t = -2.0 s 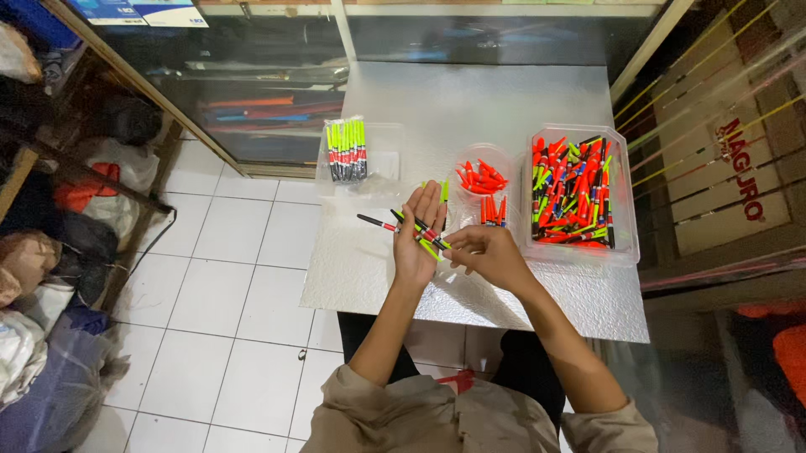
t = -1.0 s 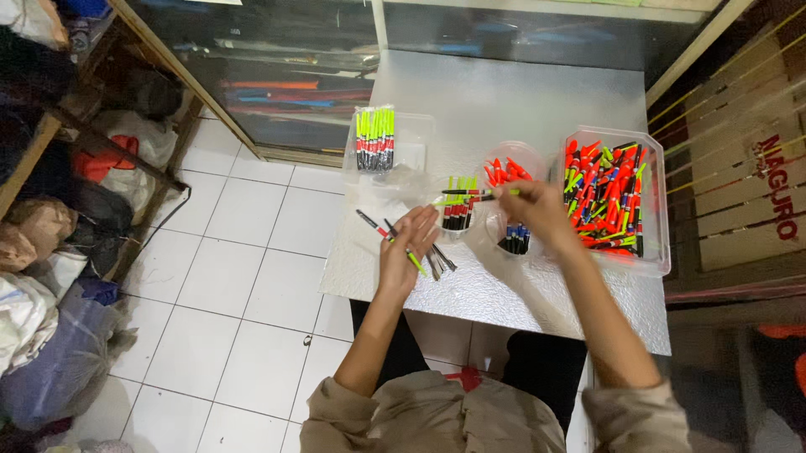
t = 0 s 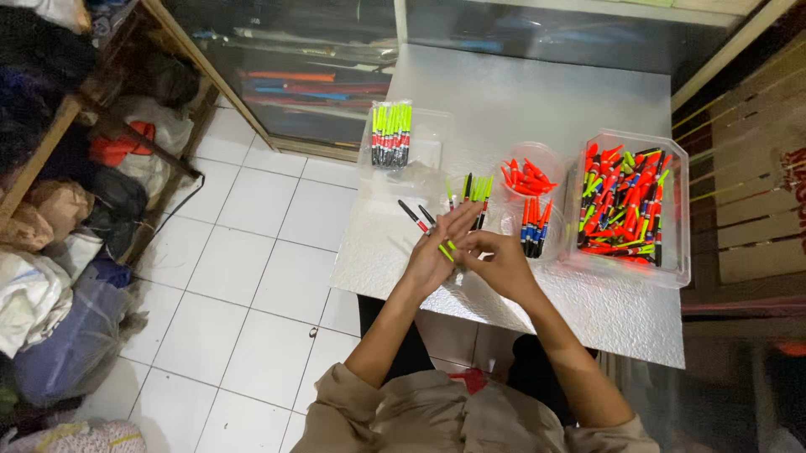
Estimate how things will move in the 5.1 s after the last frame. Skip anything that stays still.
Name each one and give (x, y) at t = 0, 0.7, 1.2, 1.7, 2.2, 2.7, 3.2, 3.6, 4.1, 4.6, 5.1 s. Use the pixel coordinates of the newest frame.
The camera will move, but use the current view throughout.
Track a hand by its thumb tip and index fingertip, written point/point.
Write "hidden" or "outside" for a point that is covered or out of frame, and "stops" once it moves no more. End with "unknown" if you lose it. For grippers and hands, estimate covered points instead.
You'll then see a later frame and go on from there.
green-tipped black fishing float: (426, 229) (493, 198) (485, 198) hidden hidden hidden hidden hidden hidden hidden hidden
left hand: (439, 214)/(469, 200) (435, 230)/(446, 217) (433, 232)/(440, 223) (473, 245)/(478, 239) (590, 231)/(606, 221) (588, 225)/(605, 215) (570, 220)/(584, 199) (625, 190)/(619, 155) (637, 212)/(607, 157) (626, 227)/(615, 160) (633, 227)/(618, 181)
right hand: (455, 255)/(454, 247) (522, 209)/(520, 199) (491, 181)/(492, 171) (663, 261)/(661, 247) (597, 241)/(590, 225) (624, 219)/(627, 208) (599, 209)/(624, 177) (639, 231)/(650, 197) (678, 227)/(693, 210) (686, 229)/(697, 218) (679, 232)/(693, 217)

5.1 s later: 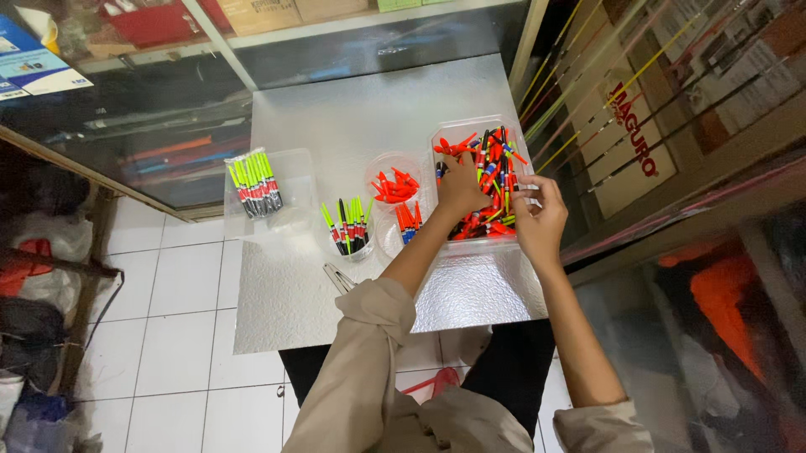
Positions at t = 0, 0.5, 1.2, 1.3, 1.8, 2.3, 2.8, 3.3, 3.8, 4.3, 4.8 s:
bunch of multicolored fishing floats: (486, 174) (487, 173) (480, 163) (479, 164) (479, 160) (479, 170) (471, 177) (465, 173) (458, 166) (444, 174) (423, 176)
orange fishing float with blue band: hidden hidden hidden hidden hidden hidden hidden hidden hidden (467, 139) (440, 128)
left hand: (493, 203)/(467, 165) (479, 197)/(469, 161) (485, 192)/(471, 140) (480, 194)/(470, 139) (482, 191)/(474, 137) (488, 193)/(461, 158) (475, 176)/(467, 165) (477, 164)/(464, 151) (470, 158)/(461, 145) (464, 179)/(460, 163) (446, 169)/(441, 157)
right hand: (520, 198)/(524, 182) (510, 199)/(510, 185) (489, 185)/(490, 169) (493, 186)/(491, 175) (491, 184)/(494, 174) (488, 181)/(493, 167) (490, 182)/(485, 162) (488, 182)/(480, 170) (495, 176)/(484, 169) (505, 158)/(497, 147) (489, 167)/(483, 156)

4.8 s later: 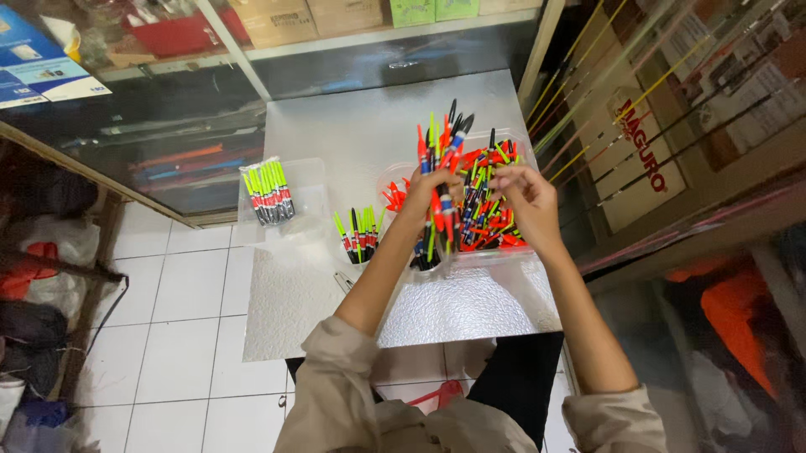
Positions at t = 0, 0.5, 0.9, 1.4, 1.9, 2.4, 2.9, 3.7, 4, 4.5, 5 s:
bunch of multicolored fishing floats: (438, 189) (368, 260) (348, 273) (335, 280) (347, 278) (362, 271) (349, 261) (347, 253) (344, 262) (341, 271) (338, 277)
orange fishing float with blue band: (456, 142) (381, 214) (373, 217) (407, 235) hidden hidden hidden hidden hidden hidden hidden
small orange fishing float: hidden hidden (364, 243) (347, 250) (359, 247) (387, 230) (414, 181) hidden hidden hidden hidden
orange fishing float with blue band: hidden hidden hidden hidden hidden hidden (350, 280) (355, 274) (388, 255) (401, 244) (395, 246)
left hand: (462, 183)/(456, 171) (390, 257)/(383, 246) (372, 271)/(364, 259) (356, 274)/(353, 259) (368, 274)/(363, 259) (387, 264)/(382, 250) (371, 247)/(365, 237) (368, 239)/(357, 232) (360, 245)/(347, 239) (360, 254)/(347, 246) (360, 258)/(348, 250)
right hand: (504, 181)/(498, 170) (395, 219)/(378, 222) (387, 209)/(375, 209) (405, 248)/(397, 208) (368, 241)/(370, 237) (396, 227)/(393, 224) (419, 180)/(419, 175) (365, 290)/(355, 290) (399, 256)/(396, 247) (402, 249)/(411, 252) (394, 241)/(399, 233)

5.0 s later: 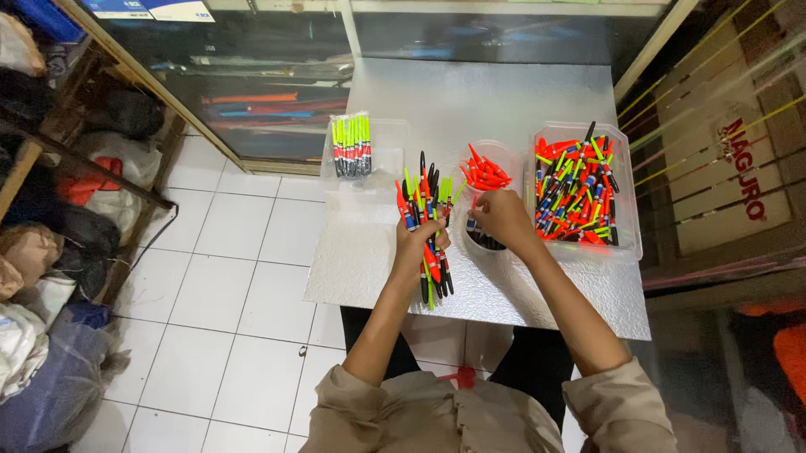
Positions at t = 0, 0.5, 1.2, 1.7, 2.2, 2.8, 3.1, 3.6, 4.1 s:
bunch of multicolored fishing floats: (424, 234) (436, 232) (445, 244) (433, 238) (434, 236) (445, 248) (440, 248) (390, 245) (371, 250)
orange fishing float with blue band: hidden (447, 203) (474, 198) (505, 213) (504, 219) hidden hidden hidden hidden
green-tipped black fishing float: hidden hidden hidden hidden hidden (472, 205) (483, 197) (463, 168) (466, 167)
left hand: (451, 220)/(439, 210) (460, 218)/(452, 210) (471, 243)/(463, 231) (458, 229)/(451, 218) (460, 229)/(453, 216) (475, 241)/(470, 230) (469, 237)/(465, 228) (410, 231)/(404, 221) (389, 236)/(383, 224)
right hand: (471, 214)/(476, 208) (526, 199)/(515, 187) (493, 169)/(490, 173) (507, 207)/(506, 193) (499, 195)/(495, 186) (493, 177)/(491, 176) (513, 178)/(512, 174) (482, 201)/(484, 200) (461, 200)/(452, 187)

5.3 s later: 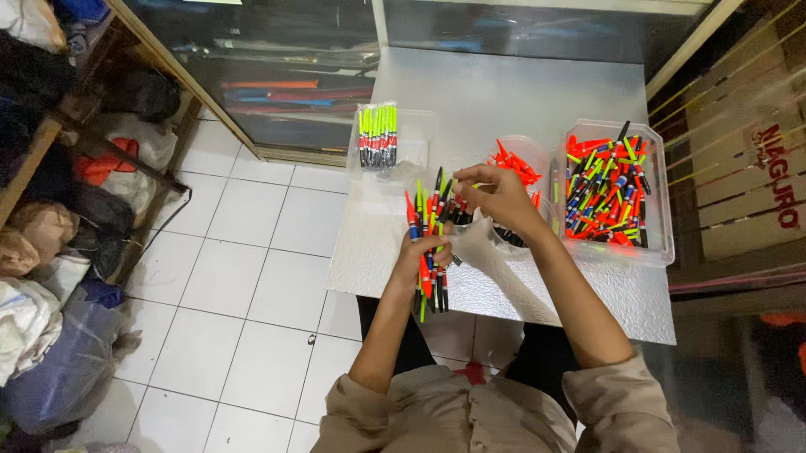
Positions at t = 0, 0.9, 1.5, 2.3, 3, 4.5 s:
bunch of multicolored fishing floats: (428, 247) (431, 253) (412, 252) (410, 250) (411, 249) (416, 248)
green-tipped black fishing float: (448, 208) (493, 189) (476, 169) (488, 168) (472, 195) hidden
green-tipped black fishing float: hidden hidden hidden (422, 203) (422, 203) (475, 178)
left hand: (452, 238)/(449, 227) (455, 241)/(452, 231) (432, 238)/(427, 226) (428, 240)/(424, 230) (430, 238)/(426, 226) (435, 240)/(433, 228)
right hand: (460, 192)/(457, 177) (521, 172)/(527, 160) (502, 176)/(509, 173) (478, 200)/(491, 175) (471, 176)/(468, 170) (470, 189)/(471, 178)

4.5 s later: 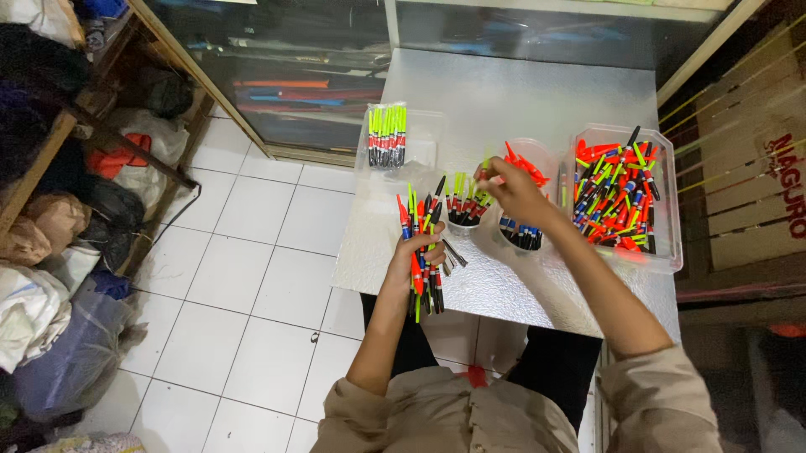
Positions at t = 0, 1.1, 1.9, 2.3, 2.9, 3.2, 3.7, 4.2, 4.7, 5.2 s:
bunch of multicolored fishing floats: (422, 248) (436, 257) (429, 256) (433, 252) (437, 255) (434, 252) (427, 244) (420, 251) (426, 248) (409, 240)
green-tipped black fishing float: (433, 205) (459, 217) (480, 208) hidden hidden hidden hidden hidden hidden hidden
green-tipped black fishing float: hidden hidden hidden (452, 223) (474, 209) (462, 222) (480, 209) (464, 204) hidden hidden
green-tipped black fishing float: hidden hidden hidden hidden hidden hidden (449, 278) (443, 283) (453, 267) (498, 264)
left hand: (441, 240)/(440, 228) (459, 252)/(460, 244) (450, 248)/(450, 238) (458, 242)/(458, 231) (458, 252)/(459, 240) (449, 235)/(447, 229) (445, 217)/(443, 207) (434, 225)/(433, 214) (433, 212)/(437, 207) (416, 212)/(417, 198)
right hand: (478, 191)/(479, 180) (469, 209)/(463, 208) (476, 221)/(476, 212) (467, 215)/(460, 197) (503, 190)/(503, 182) (491, 235)/(494, 225) (469, 227)/(468, 210) (441, 212)/(454, 218) (455, 267)/(455, 267) (512, 282)/(496, 269)

